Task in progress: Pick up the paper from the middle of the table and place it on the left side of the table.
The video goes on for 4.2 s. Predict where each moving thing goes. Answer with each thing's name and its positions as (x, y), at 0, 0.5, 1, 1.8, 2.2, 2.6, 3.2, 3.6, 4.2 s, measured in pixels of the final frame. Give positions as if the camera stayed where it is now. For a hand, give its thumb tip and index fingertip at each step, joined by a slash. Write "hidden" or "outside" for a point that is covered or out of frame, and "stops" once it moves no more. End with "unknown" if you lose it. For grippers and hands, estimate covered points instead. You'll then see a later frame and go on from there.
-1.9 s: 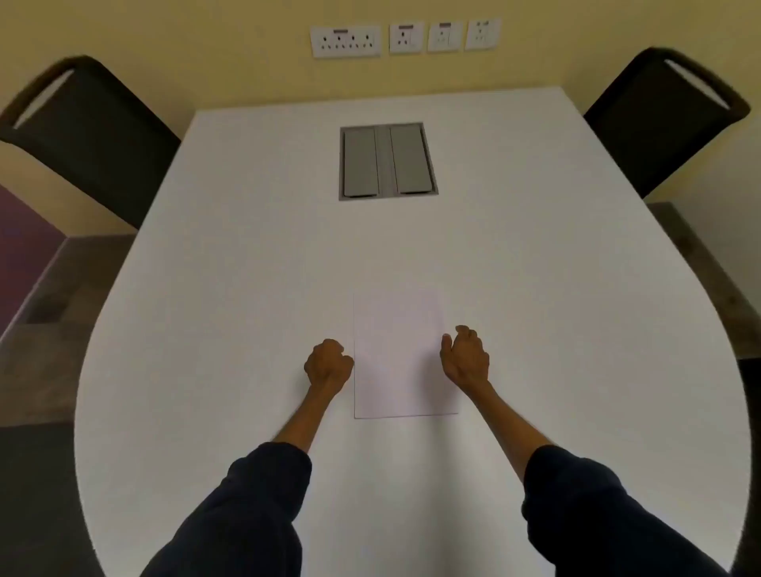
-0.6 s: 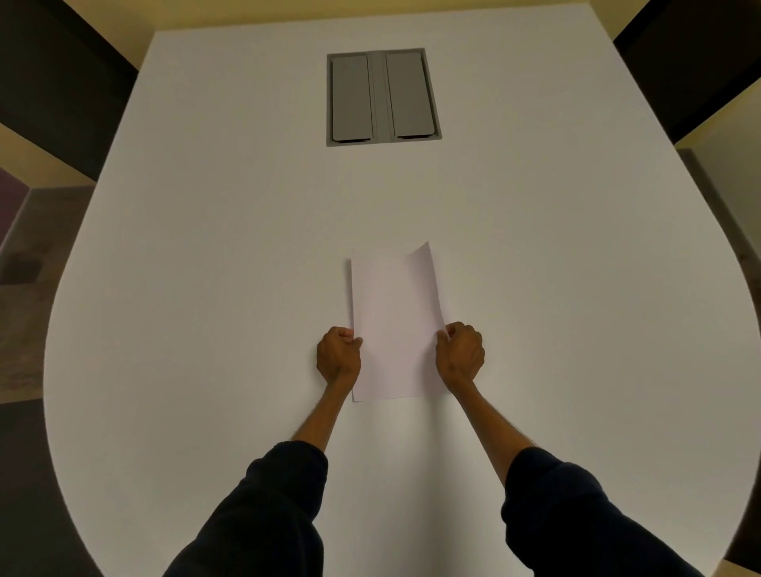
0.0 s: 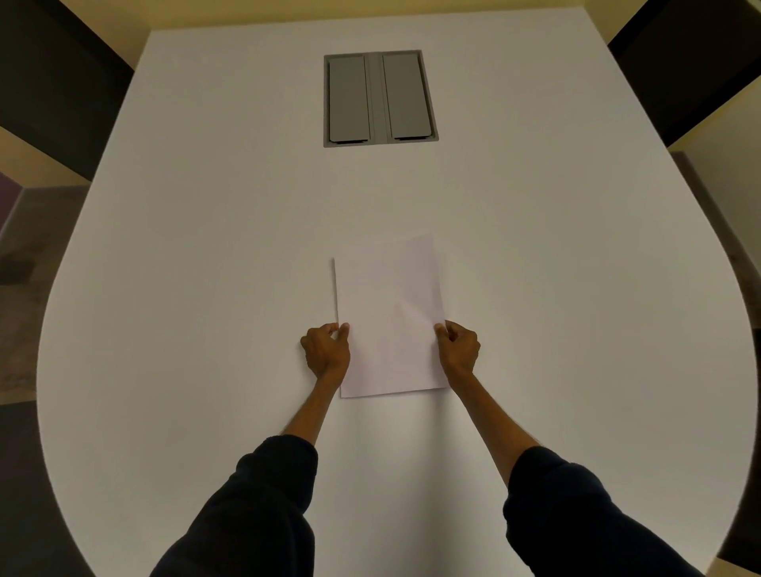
white paper sheet: (389, 316) (390, 311) (390, 306) (636, 396) outside outside outside outside outside
left hand: (345, 324)/(337, 328) (334, 318)/(335, 322) (338, 317)/(336, 318) (531, 396)/(516, 375) outside outside outside outside outside
right hand: (441, 328)/(447, 343) (442, 325)/(448, 341) (446, 325)/(446, 340) (742, 483)/(719, 472) outside outside outside outside outside

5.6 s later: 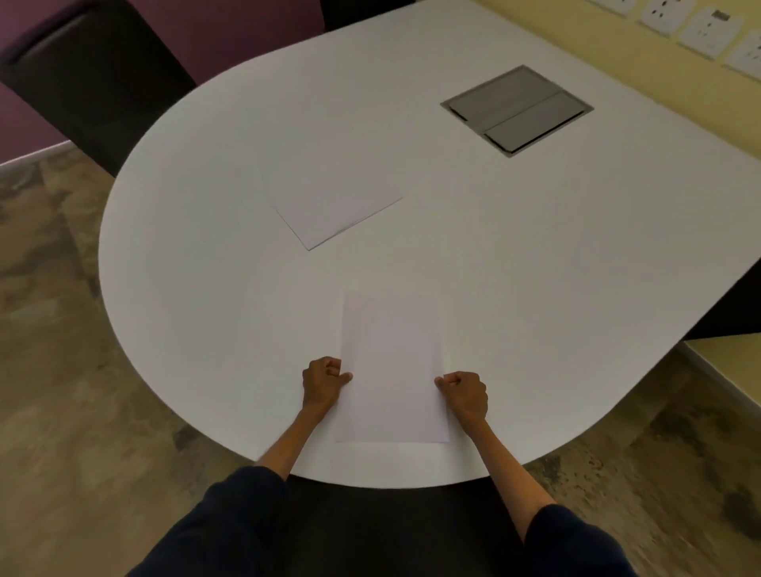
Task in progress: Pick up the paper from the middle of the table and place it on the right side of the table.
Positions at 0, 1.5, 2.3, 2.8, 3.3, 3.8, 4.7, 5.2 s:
white paper sheet: (392, 368) (397, 365) (376, 352) stops
left hand: (351, 379)/(341, 371) (374, 386)/(347, 348) (154, 316)/(100, 281) outside outside outside (236, 130)/(252, 123) (286, 163)/(294, 157)
right hand: (438, 381)/(441, 384) (402, 387)/(426, 348) (218, 284)/(247, 246) outside outside (15, 80)/(65, 73) (258, 162)/(285, 165) (308, 204)/(331, 209)

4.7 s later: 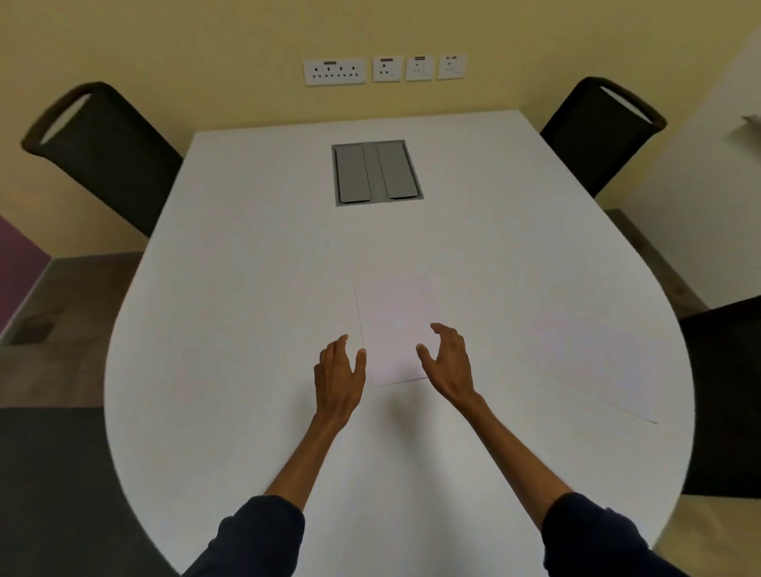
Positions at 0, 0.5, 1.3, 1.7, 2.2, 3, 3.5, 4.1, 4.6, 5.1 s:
white paper sheet: (397, 328) (397, 328) (401, 328) (401, 322) (407, 300) (553, 312) outside outside outside outside
left hand: (359, 352)/(345, 337) (365, 342)/(349, 335) (377, 343)/(366, 342) (372, 334)/(367, 346) (372, 316)/(367, 333) (487, 327)/(474, 338) (748, 454)/(721, 457) outside outside outside
right hand: (422, 347)/(434, 327) (431, 343)/(442, 328) (431, 344)/(443, 333) (445, 333)/(445, 335) (459, 316)/(452, 324) (630, 383)/(610, 380) outside outside outside outside

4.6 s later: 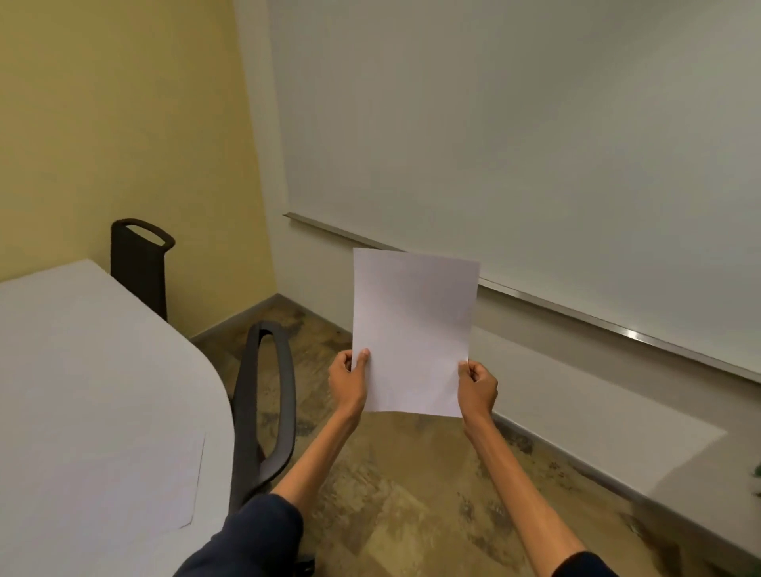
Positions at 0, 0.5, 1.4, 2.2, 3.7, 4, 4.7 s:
white paper sheet: (413, 333) (385, 273) (288, 217) (164, 193) (49, 287) (62, 301) (66, 308)
left hand: (364, 351)/(365, 364) (352, 288)/(354, 295) (273, 232)/(275, 240) (156, 208)/(160, 215) (68, 293)/(76, 298) (78, 305)/(84, 312) (86, 315)/(92, 323)
right hand: (464, 364)/(457, 374) (422, 288)/(418, 293) (318, 222)/(316, 225) (193, 196)/(194, 198) (62, 279)/(67, 283) (74, 293)/(78, 296) (73, 296)/(66, 297)

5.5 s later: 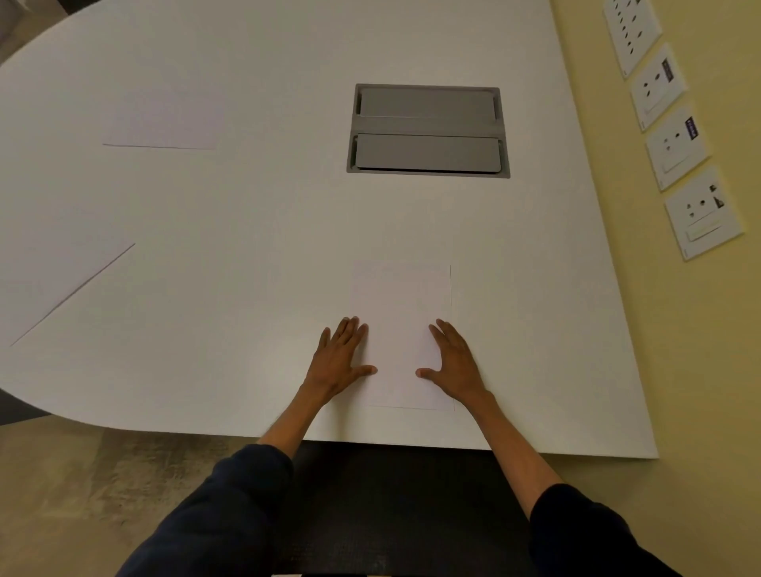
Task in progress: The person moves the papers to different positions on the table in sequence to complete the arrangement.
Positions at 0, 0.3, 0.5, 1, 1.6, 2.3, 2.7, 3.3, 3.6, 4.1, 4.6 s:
left hand: (375, 364)/(362, 321) (375, 364)/(362, 320) (370, 347)/(354, 309) (273, 324)/(226, 285) outside outside outside outside outside outside outside
right hand: (417, 369)/(436, 325) (418, 368)/(435, 326) (417, 350)/(428, 322) (327, 299)/(339, 271) outside outside outside outside outside outside outside

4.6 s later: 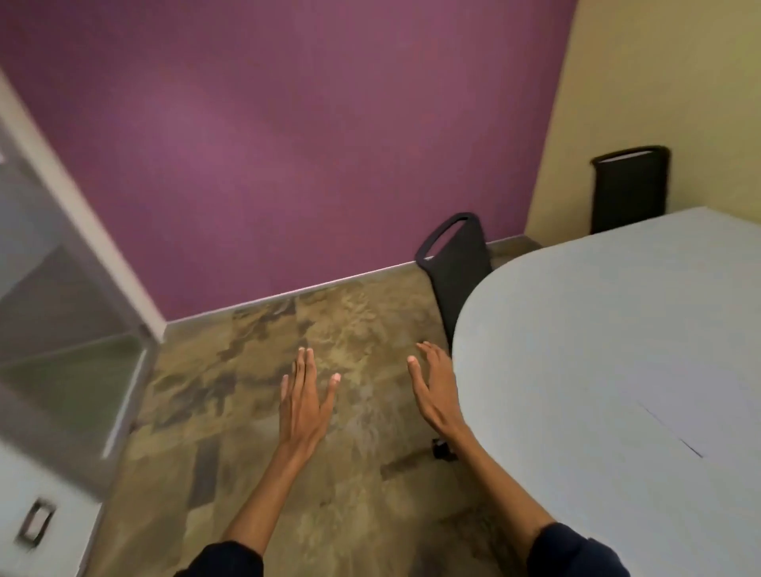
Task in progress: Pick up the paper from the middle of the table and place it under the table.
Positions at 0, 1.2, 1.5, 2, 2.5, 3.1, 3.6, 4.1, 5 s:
white paper sheet: (702, 410) (702, 410) (702, 410) (702, 410) (693, 400) (698, 395) (714, 388) (723, 344) (513, 238)
left hand: (335, 377)/(307, 351) (611, 322)/(609, 299) (635, 336)/(640, 336) (653, 370)/(640, 362) (652, 382)/(639, 368) (654, 373)/(649, 370) (659, 367)/(653, 367) (660, 329)/(649, 332) (468, 251)/(463, 263)
right hand: (413, 359)/(418, 346) (701, 361)/(713, 361) (733, 388)/(744, 393) (709, 418)/(743, 439) (695, 423)/(738, 441) (724, 428)/(726, 430) (747, 428)/(745, 434) (758, 390)/(753, 392) (547, 267)/(545, 269)

